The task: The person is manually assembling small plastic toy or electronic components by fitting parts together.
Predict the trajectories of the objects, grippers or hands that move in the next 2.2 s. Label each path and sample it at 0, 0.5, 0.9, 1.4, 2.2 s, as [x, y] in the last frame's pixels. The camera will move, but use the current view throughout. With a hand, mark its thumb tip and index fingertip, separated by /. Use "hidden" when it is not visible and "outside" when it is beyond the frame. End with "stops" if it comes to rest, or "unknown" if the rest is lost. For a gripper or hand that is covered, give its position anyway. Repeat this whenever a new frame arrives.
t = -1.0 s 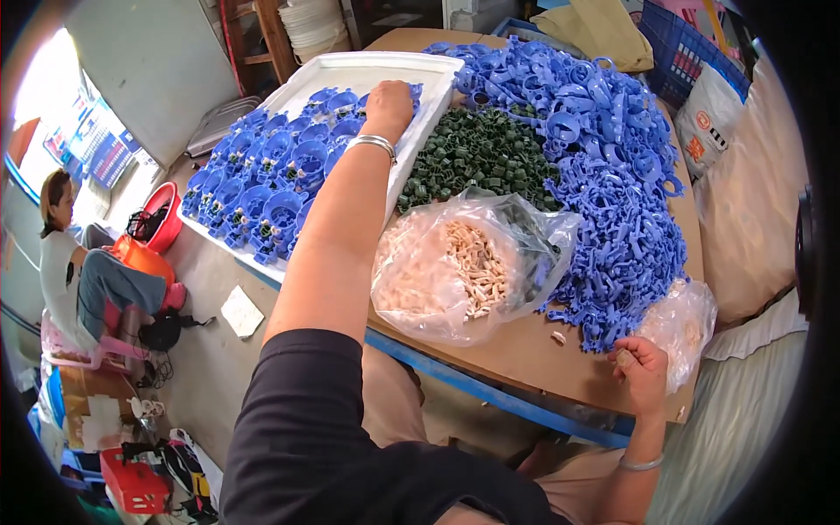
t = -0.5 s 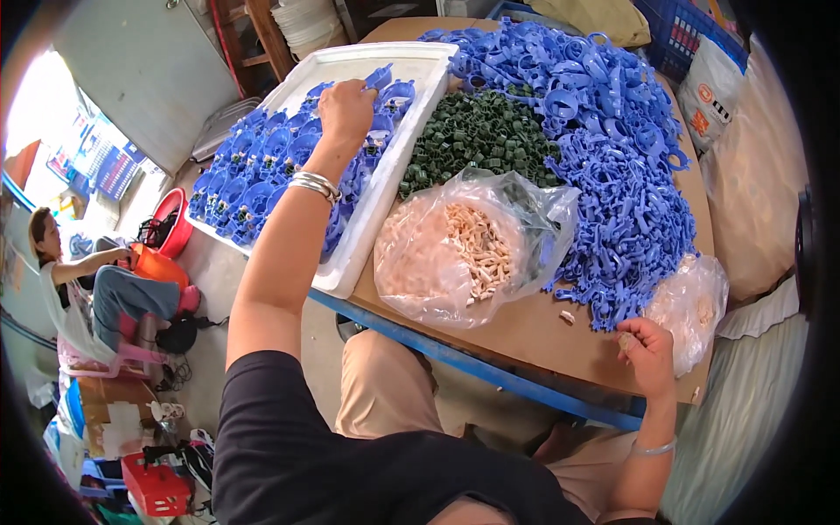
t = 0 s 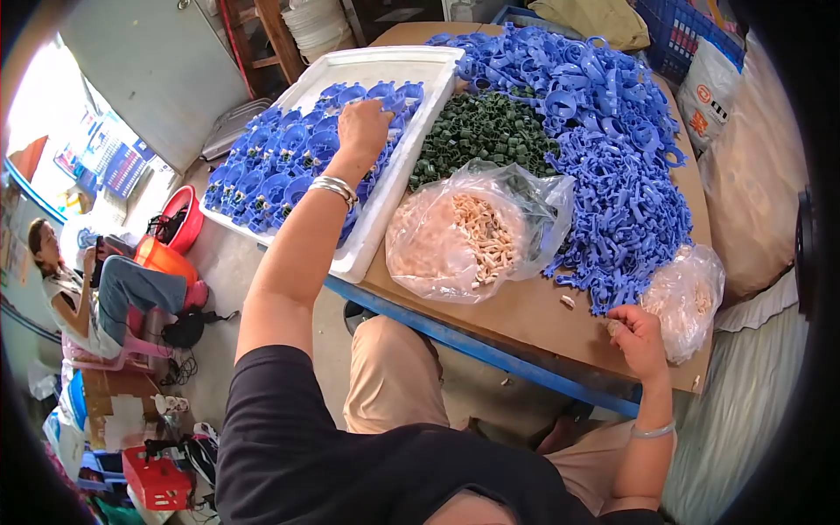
left hand: [391, 113]/[380, 104] [393, 121]/[384, 111] [395, 127]/[387, 108] [412, 103]/[409, 97] [400, 100]/[415, 89]

